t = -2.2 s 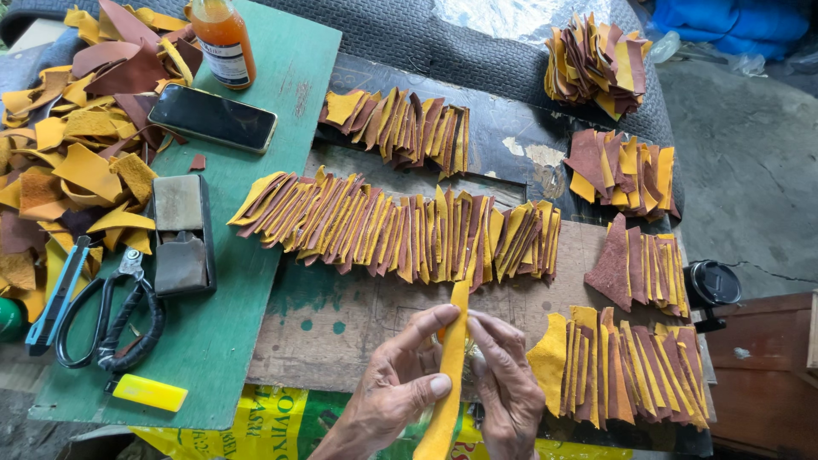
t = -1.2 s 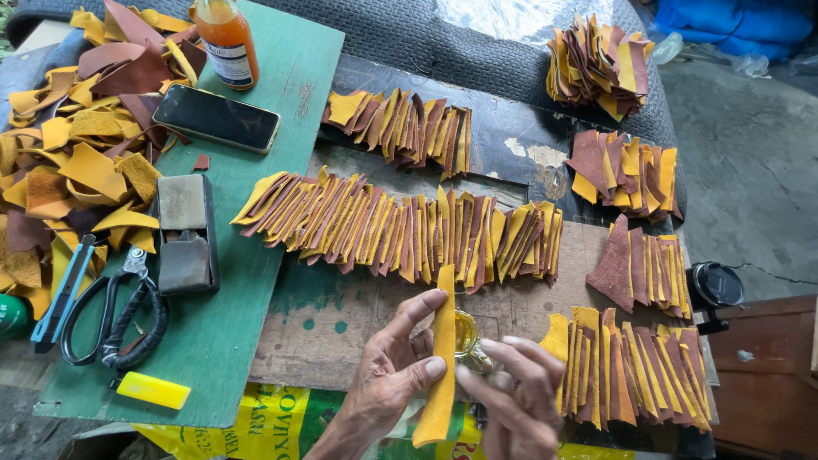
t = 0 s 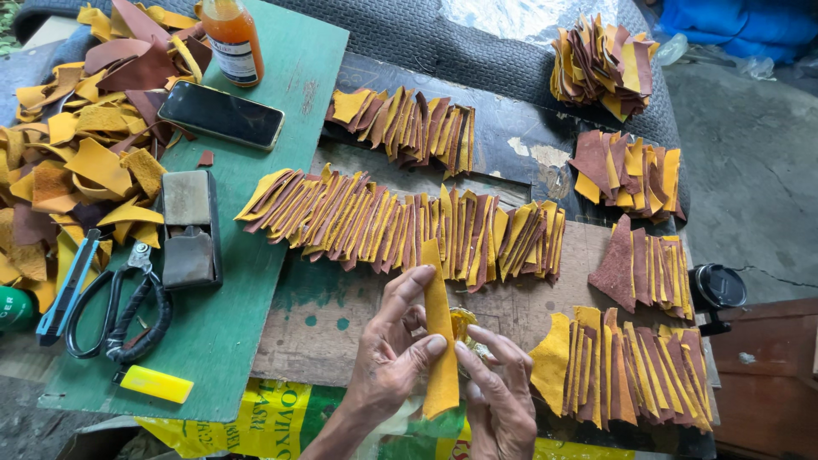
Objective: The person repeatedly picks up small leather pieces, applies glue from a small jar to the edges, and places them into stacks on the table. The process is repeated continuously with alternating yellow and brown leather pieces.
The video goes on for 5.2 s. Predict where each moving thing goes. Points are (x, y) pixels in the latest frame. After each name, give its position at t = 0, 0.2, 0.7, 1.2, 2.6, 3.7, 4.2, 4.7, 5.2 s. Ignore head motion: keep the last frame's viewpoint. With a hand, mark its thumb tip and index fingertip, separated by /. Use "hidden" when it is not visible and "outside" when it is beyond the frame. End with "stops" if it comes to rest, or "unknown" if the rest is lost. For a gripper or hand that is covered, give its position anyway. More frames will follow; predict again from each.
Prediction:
long yellow leather strip: (438, 327) (431, 324) (403, 314) (427, 312) (430, 292) (629, 251) (636, 257) (644, 259) (628, 263)
left hand: (446, 341)/(430, 271) (438, 337)/(420, 267) (408, 340)/(400, 287) (435, 358)/(424, 284) (447, 341)/(418, 264) (617, 254)/(619, 232) (622, 263)/(623, 240) (628, 267)/(628, 248) (589, 173)/(587, 175)
right hand: (464, 380)/(455, 346) (468, 379)/(449, 357) (488, 362)/(464, 350) (456, 387)/(454, 319) (471, 400)/(463, 339) (695, 313)/(710, 274) (704, 315)/(733, 273) (710, 314)/(736, 274) (639, 196)/(676, 153)

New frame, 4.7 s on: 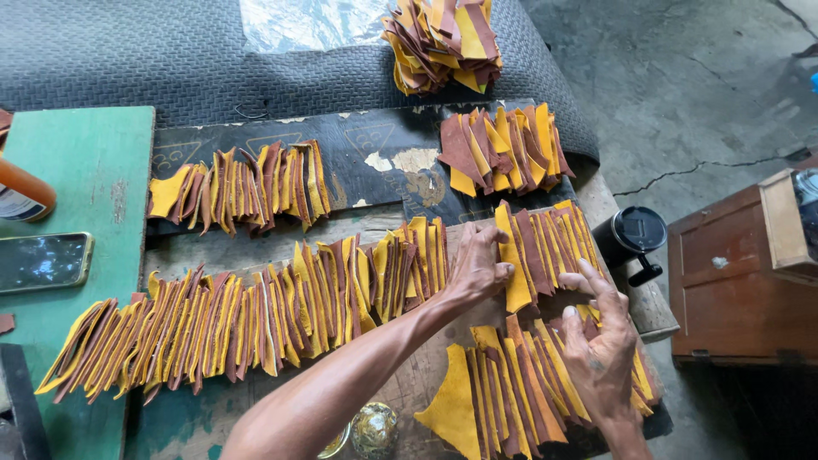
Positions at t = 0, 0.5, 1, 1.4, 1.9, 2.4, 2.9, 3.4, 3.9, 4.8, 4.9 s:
long yellow leather strip: (513, 256) (497, 266) stops
tapered brown leather piece: (459, 149) (459, 149) (459, 149) (427, 175) (336, 289) (252, 425) (271, 436) (275, 447) (297, 454) (328, 450) (326, 448)
left hand: (506, 266)/(503, 243) (425, 185)/(426, 185) (424, 194)/(424, 189) (401, 175)/(397, 151) (271, 347)/(240, 287) outside/(148, 426) outside/(179, 432) outside/(185, 442) outside/(208, 445) outside/(227, 457) outside/(222, 456)
right hand: (572, 312)/(584, 260) (492, 186)/(508, 132) (475, 179)/(502, 128) (446, 226)/(490, 163) (372, 398)/(393, 326) (358, 439)/(304, 429) outside (344, 453)/(309, 459) outside outside/(284, 412) outside/(285, 425)

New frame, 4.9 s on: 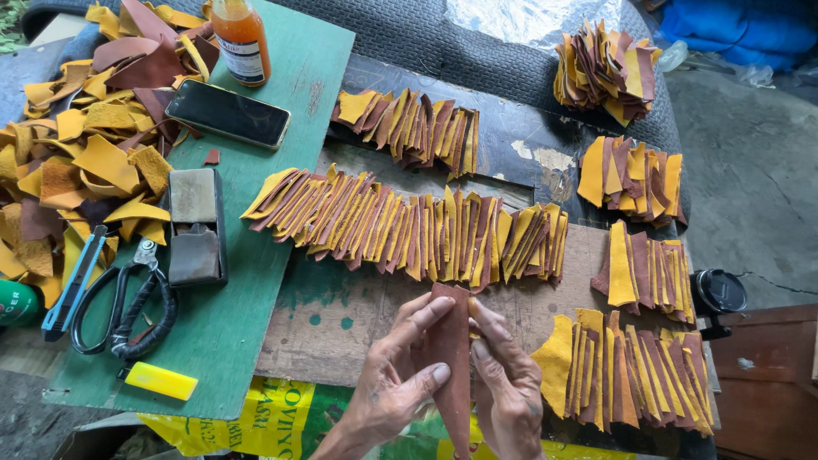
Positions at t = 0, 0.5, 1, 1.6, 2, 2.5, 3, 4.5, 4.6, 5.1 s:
tapered brown leather piece: (450, 355) (448, 340) (452, 331) (441, 310) (441, 307) (440, 292) (469, 272) (646, 241) (648, 242) (664, 239)
left hand: (449, 371)/(448, 304) (449, 355)/(443, 287) (450, 341)/(446, 282) (453, 346)/(429, 262) (457, 343)/(430, 259) (456, 326)/(423, 246) (470, 303)/(433, 234) (609, 247)/(604, 224) (612, 248)/(610, 225) (611, 250)/(613, 242)
right hand: (480, 350)/(475, 307) (483, 375)/(474, 334) (484, 383)/(477, 342) (497, 386)/(488, 348) (483, 389)/(475, 343) (478, 386)/(484, 350) (494, 373)/(510, 344) (645, 324)/(691, 288) (644, 324)/(688, 289) (671, 277)/(706, 237)

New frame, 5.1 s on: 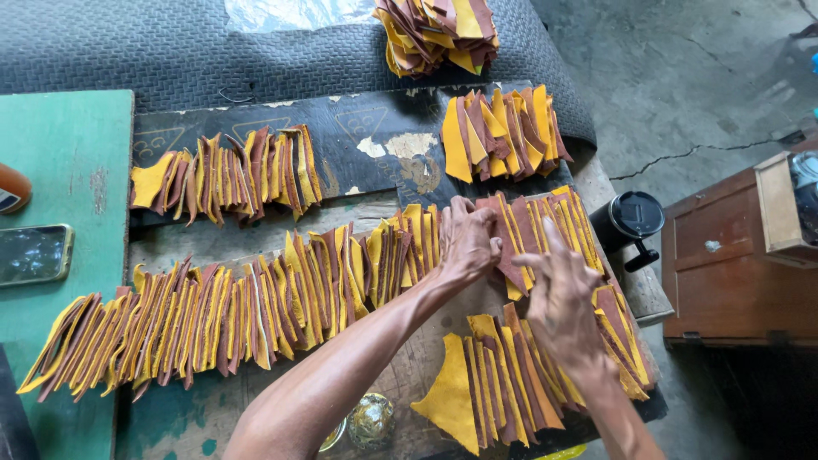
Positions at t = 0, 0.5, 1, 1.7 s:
left hand: (488, 242)/(489, 232) (472, 170)/(451, 172) (424, 159)/(419, 149) (418, 168)/(418, 160)
right hand: (535, 269)/(551, 217) (528, 256)/(531, 197) (467, 190)/(456, 134) (471, 187)/(447, 127)

